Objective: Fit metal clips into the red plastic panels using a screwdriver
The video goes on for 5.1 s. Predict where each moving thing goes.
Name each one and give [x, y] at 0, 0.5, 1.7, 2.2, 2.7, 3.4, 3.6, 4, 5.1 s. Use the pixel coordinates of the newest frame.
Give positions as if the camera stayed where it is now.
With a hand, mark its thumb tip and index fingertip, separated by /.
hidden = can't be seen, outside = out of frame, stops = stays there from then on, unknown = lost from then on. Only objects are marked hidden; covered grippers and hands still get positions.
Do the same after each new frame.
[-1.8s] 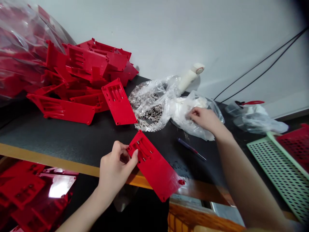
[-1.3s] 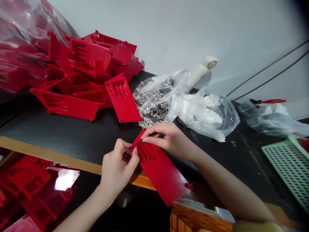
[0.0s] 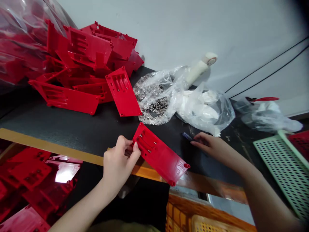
purple-handled screwdriver: [193, 142] [204, 113] [164, 127] [163, 126] [163, 130] [161, 122] [162, 124] [163, 127] [172, 115]
left hand: [135, 145]/[132, 147] [146, 181]/[142, 149] [137, 160]/[146, 155] [165, 166]/[173, 157] [164, 161]/[170, 157] stops
right hand: [191, 143]/[195, 144] [191, 118]/[200, 110] [152, 115]/[157, 133] [156, 117]/[163, 119] [152, 121]/[164, 130] [156, 112]/[161, 120] [155, 114]/[160, 123] [152, 121]/[164, 128] [177, 96]/[172, 112]

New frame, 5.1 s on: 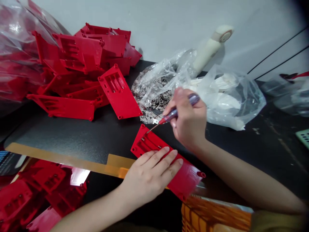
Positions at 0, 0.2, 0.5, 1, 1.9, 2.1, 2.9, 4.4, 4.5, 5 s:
red plastic panel: [167, 161] [166, 160] [166, 160] [165, 160] [165, 160] [165, 159] [166, 160] [166, 163] [166, 166] [162, 185]
purple-handled screwdriver: [173, 114] [170, 122] [165, 124] [162, 126] [171, 113] [168, 119] [164, 124] [183, 112] [194, 118] [180, 143]
left hand: [169, 170]/[180, 160] [170, 170]/[181, 160] [169, 168]/[180, 159] [169, 169]/[180, 160] [170, 169]/[180, 159] [170, 169]/[180, 160] [170, 168]/[180, 159] [170, 176]/[181, 164] [167, 176]/[183, 167] [136, 157]/[133, 133]
right hand: [175, 90]/[173, 110] [161, 104]/[174, 120] [150, 112]/[171, 126] [139, 119]/[165, 127] [161, 97]/[170, 110] [157, 102]/[163, 122] [148, 110]/[163, 129] [186, 83]/[179, 108] [179, 94]/[177, 112] [159, 151]/[153, 140]

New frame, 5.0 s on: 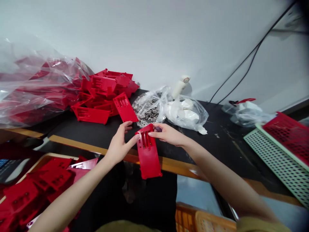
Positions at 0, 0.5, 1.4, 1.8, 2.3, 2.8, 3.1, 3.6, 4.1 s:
red plastic panel: [149, 152] [146, 144] [139, 142] [129, 141] [124, 137] stops
purple-handled screwdriver: [158, 130] [166, 144] [159, 144] [152, 145] [145, 140] [141, 138] [139, 141] stops
left hand: [135, 136]/[134, 124] [137, 147]/[140, 151] [141, 159]/[141, 148] [129, 157]/[129, 145] [126, 152]/[126, 139] stops
right hand: [147, 132]/[145, 131] [157, 145]/[155, 144] [161, 145]/[162, 144] [152, 145]/[149, 145] [144, 142]/[142, 141] [140, 139]/[139, 141] [137, 143]/[137, 144] [137, 142]/[138, 144] [138, 145]/[138, 146]

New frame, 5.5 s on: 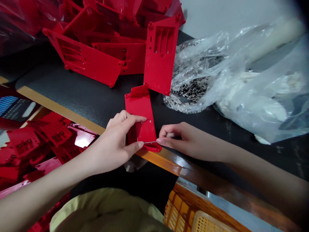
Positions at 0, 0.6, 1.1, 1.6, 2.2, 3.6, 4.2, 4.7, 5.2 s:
purple-handled screwdriver: [165, 140] [170, 134] [178, 142] [178, 139] [177, 141] [173, 141] [205, 132] [210, 136] [198, 143]
left hand: [143, 138]/[148, 122] [132, 133]/[147, 118] [146, 138]/[150, 117] [149, 139]/[153, 124] [149, 139]/[153, 123] [149, 142]/[148, 123] [132, 153]/[136, 147] [134, 145]/[139, 149] [133, 146]/[139, 152]
right hand: [155, 143]/[163, 147] [163, 133]/[170, 140] [176, 146]/[168, 143] [174, 142]/[170, 140] [173, 143]/[166, 141] [165, 144]/[163, 145] [210, 145]/[196, 126] [207, 128]/[224, 137] unknown

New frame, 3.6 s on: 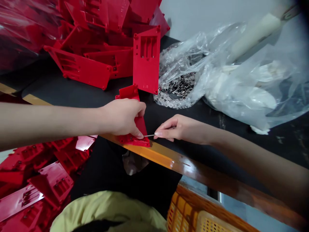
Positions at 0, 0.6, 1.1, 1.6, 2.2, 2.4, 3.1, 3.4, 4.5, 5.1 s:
purple-handled screwdriver: [161, 134] [184, 120] [180, 120] [165, 124] [141, 130] [131, 129] [151, 124] [151, 125] [151, 125] [147, 124]
left hand: [140, 137]/[138, 120] [122, 146]/[124, 139] [125, 140]/[129, 143] [125, 142]/[130, 146] [123, 143]/[131, 146] [120, 143]/[130, 145] [124, 139]/[130, 137] stops
right hand: [153, 136]/[154, 140] [187, 130]/[177, 116] [176, 113]/[192, 119] unknown

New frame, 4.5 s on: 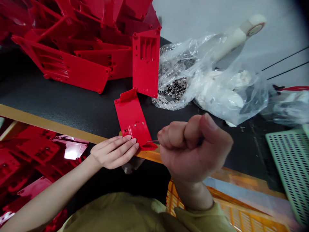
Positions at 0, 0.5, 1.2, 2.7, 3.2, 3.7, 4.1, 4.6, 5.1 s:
red plastic panel: [146, 63] [146, 63] [146, 63] [147, 65] [136, 80] [121, 128] [132, 111] [134, 116] [140, 126]
purple-handled screwdriver: [174, 140] [170, 140] [161, 133] hidden hidden [232, 177] [196, 116] [200, 118] [200, 118]
left hand: [131, 146]/[136, 146] [131, 146]/[136, 146] [129, 147]/[136, 145] [162, 67]/outside [152, 43]/[145, 16] [145, 124]/[152, 98] [119, 91]/[117, 76] [115, 121]/[99, 116] [116, 128]/[103, 120]
right hand: [200, 112]/[194, 145] [186, 109]/[186, 143] [185, 92]/[188, 134] unknown

